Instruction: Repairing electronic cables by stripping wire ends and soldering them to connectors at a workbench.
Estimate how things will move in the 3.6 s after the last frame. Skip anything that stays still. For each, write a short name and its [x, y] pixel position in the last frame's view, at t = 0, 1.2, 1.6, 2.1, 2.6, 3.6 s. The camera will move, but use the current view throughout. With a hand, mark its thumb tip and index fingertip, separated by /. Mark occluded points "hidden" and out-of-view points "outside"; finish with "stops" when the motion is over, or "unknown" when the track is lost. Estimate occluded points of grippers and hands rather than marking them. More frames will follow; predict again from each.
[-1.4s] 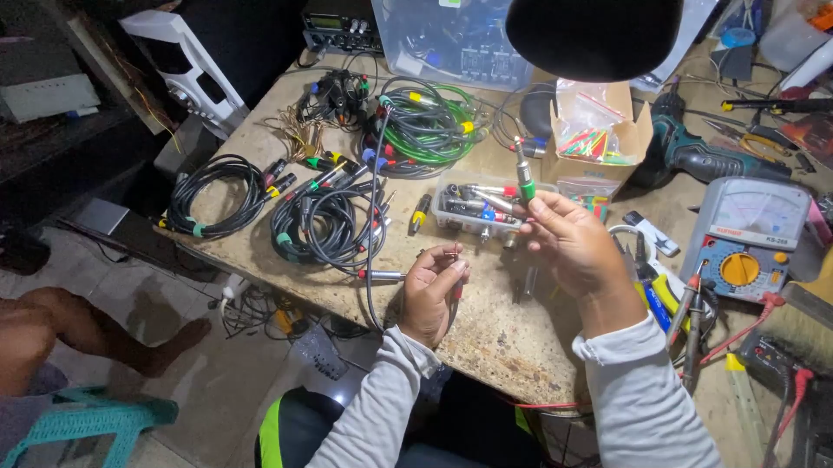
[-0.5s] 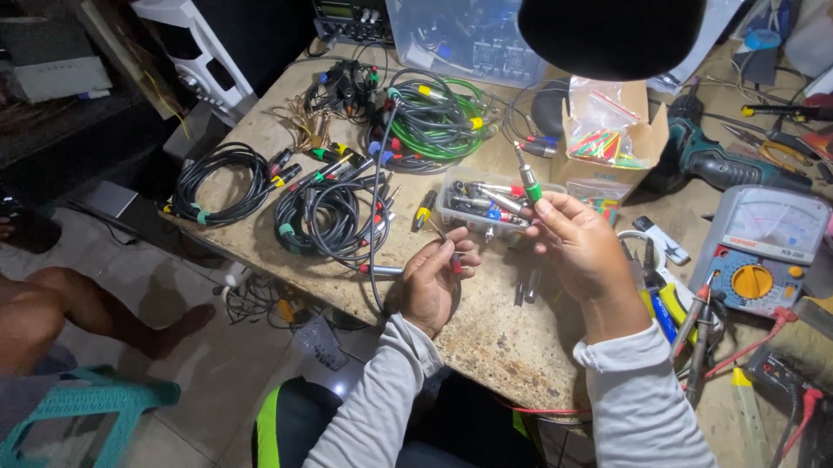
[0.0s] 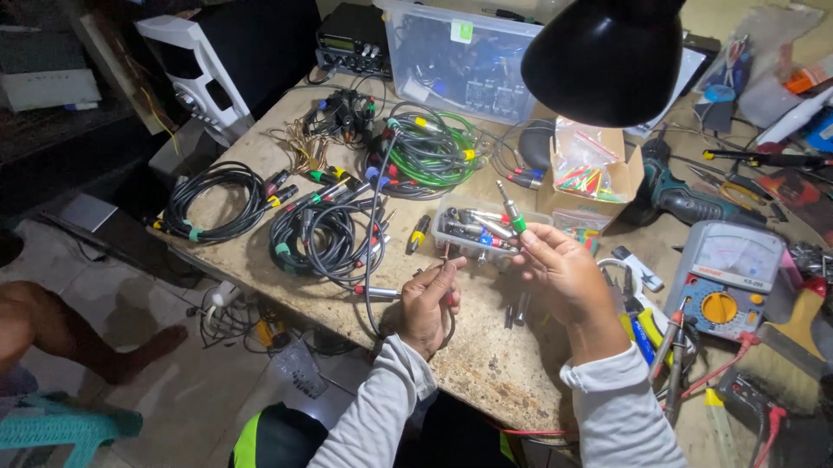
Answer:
metal jack plug with green band: [513, 214] [498, 224] [464, 255] [556, 239] [526, 248] [481, 262]
left hand: [452, 264]/[462, 260] [455, 267]/[457, 258] [453, 265]/[451, 256] [444, 260]/[444, 261] [447, 277]/[447, 266] [459, 262]/[459, 261]
right hand: [521, 232]/[519, 229] [521, 243]/[511, 237] [489, 269]/[487, 254] [580, 245]/[572, 235] [553, 254]/[543, 245] [483, 281]/[478, 252]

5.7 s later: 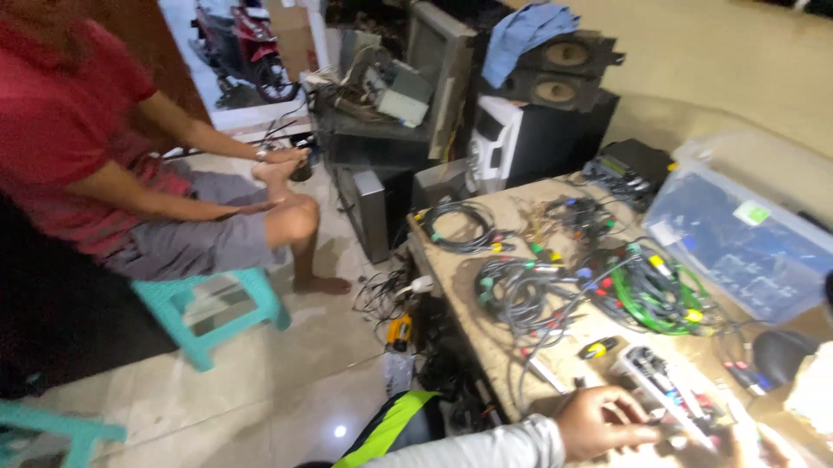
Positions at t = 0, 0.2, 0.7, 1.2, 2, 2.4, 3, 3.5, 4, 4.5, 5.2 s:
dark gray cable with stripped end: [525, 364] [532, 361] [552, 355] [545, 357] [555, 357] stops
left hand: [657, 433]/[644, 424] [634, 422]/[614, 416] [664, 416]/[661, 406] [659, 407]/[657, 398] [664, 405]/[657, 400] [663, 402]/[658, 399] [661, 401]/[656, 397] [661, 403]/[660, 399] [672, 425]/[675, 416] [667, 426]/[667, 417] [668, 425]/[669, 423]
right hand: [659, 429]/[709, 403] [726, 431]/[778, 430] outside [735, 409]/[734, 403] [816, 432]/[806, 431] [808, 435]/[799, 438] outside/[720, 462] [715, 461]/[715, 452] [682, 424]/[684, 421] [674, 425]/[673, 424] [690, 415]/[683, 421]

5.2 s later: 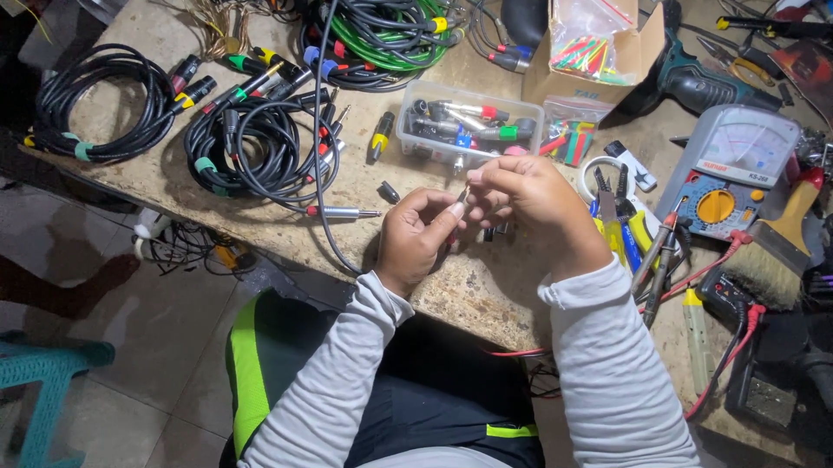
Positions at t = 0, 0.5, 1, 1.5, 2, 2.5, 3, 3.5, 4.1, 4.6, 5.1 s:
dark gray cable with stripped end: [323, 221] [322, 218] [325, 215] [319, 225] [324, 228] [322, 224] [323, 224] [325, 232] [329, 250] stops
zip bag of thin colorful heat-shrink tubes: [586, 39] [586, 39] [586, 39] [586, 39] [586, 39] [586, 39] [586, 39] [588, 26] [575, 163] [588, 147] [588, 153]
yellow utility knife: [696, 338] [696, 338] [613, 235] [610, 234] [611, 235] [611, 238] [610, 244] [610, 267] stops
left hand: [460, 203]/[460, 198] [452, 200]/[451, 194] [397, 191]/[404, 188] [476, 217]/[476, 214] [450, 199]/[446, 189] [451, 202]/[457, 185] [463, 209]/[472, 186] [458, 205]/[451, 190] [615, 204]/[585, 179] [601, 168]/[604, 159] [588, 161]/[589, 151]
right hand: [472, 177]/[470, 186] [515, 149]/[512, 158] [647, 110]/[640, 119] [646, 107]/[643, 120] [638, 110]/[633, 120] [646, 109]/[642, 118] [651, 99]/[654, 91] outside [602, 164]/[605, 168] [639, 141]/[621, 162] [608, 152]/[596, 165]

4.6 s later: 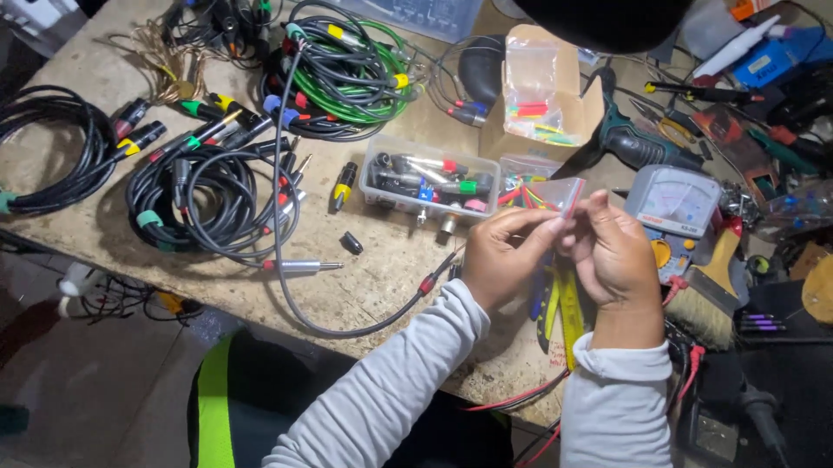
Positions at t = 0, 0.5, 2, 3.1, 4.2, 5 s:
zip bag of thin colorful heat-shrink tubes: [544, 202] [543, 208] [526, 215] [531, 210] [542, 228] [539, 226]
left hand: [556, 223]/[558, 214] [545, 215]/[545, 206] [528, 209]/[528, 207] [544, 218]/[530, 205] [532, 222]/[538, 210] [533, 223]/[534, 226]
right hand: [588, 194]/[573, 212] [561, 204]/[551, 216] [550, 215]/[543, 216] [535, 229]/[539, 204] [544, 219]/[540, 210] [542, 219]/[534, 213]

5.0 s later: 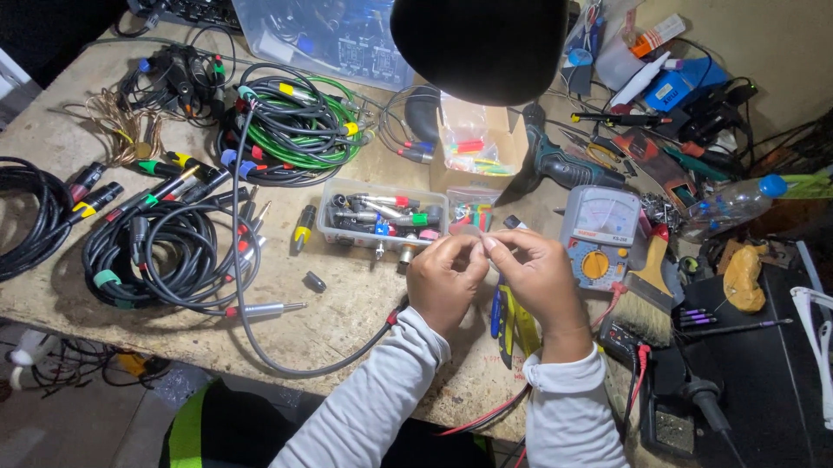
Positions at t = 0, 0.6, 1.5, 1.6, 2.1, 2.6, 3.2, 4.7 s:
zip bag of thin colorful heat-shrink tubes: [484, 247] [475, 239] [498, 233] [499, 234] [498, 241] [502, 233] [496, 235] [434, 198]
yellow utility knife: [526, 325] [538, 327] [575, 355] [570, 354] [573, 355] [556, 338] [573, 350] [568, 336]
left hand: [479, 245]/[480, 247] [475, 244]/[472, 248] [482, 234]/[476, 217] [484, 238]/[478, 221] [487, 241]/[481, 232] [487, 239]/[482, 222] [482, 235]/[480, 225] [431, 210]/[424, 206]
right hand: [486, 241]/[479, 236] [502, 245]/[493, 239] [505, 240]/[499, 227] [503, 240]/[498, 227] [493, 246]/[493, 236] [498, 231]/[499, 229] [494, 235]/[500, 233] [500, 239]/[492, 234]

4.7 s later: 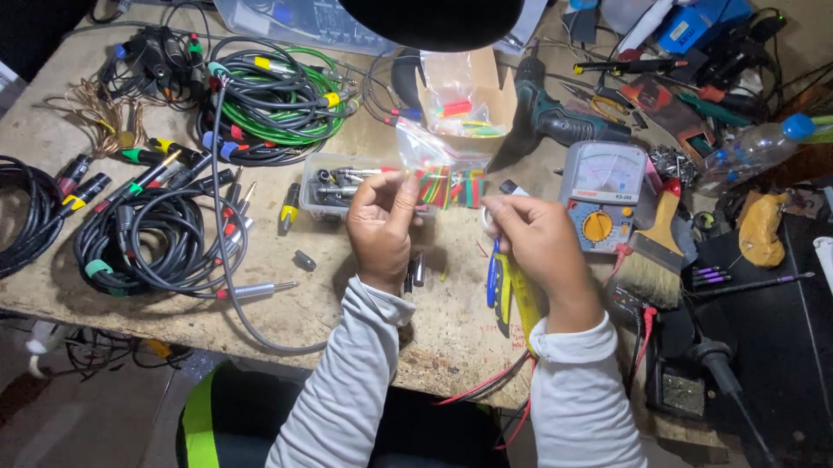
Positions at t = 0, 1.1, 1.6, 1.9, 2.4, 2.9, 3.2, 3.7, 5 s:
zip bag of thin colorful heat-shrink tubes: [424, 166] [452, 211] [431, 240] [432, 223] [464, 105] stops
yellow utility knife: [525, 302] [489, 341] [500, 338] [506, 336] [514, 334] [522, 302] [572, 303] stops
yellow-handled wire stripper: [505, 289] [505, 289] [505, 289] [505, 289] [505, 289] [505, 289] [505, 289] [532, 281] [364, 369]
small red heat-shrink tube: hidden hidden hidden hidden [469, 240] hidden hidden hidden [402, 262]
left hand: [414, 179]/[406, 175] [439, 218]/[434, 200] [431, 233]/[428, 226] [414, 234]/[396, 199] [409, 283]/[404, 274] [480, 236]/[478, 238] [482, 236]/[480, 234] [480, 237]/[478, 237] [389, 276]/[389, 256]
right hand: [490, 205]/[482, 200] [458, 213]/[457, 206] [430, 243]/[430, 234] [436, 209]/[440, 205] [516, 147]/[528, 134] [523, 308]/[531, 294] [503, 292]/[523, 271] [502, 287]/[512, 278] [494, 321]/[475, 311]

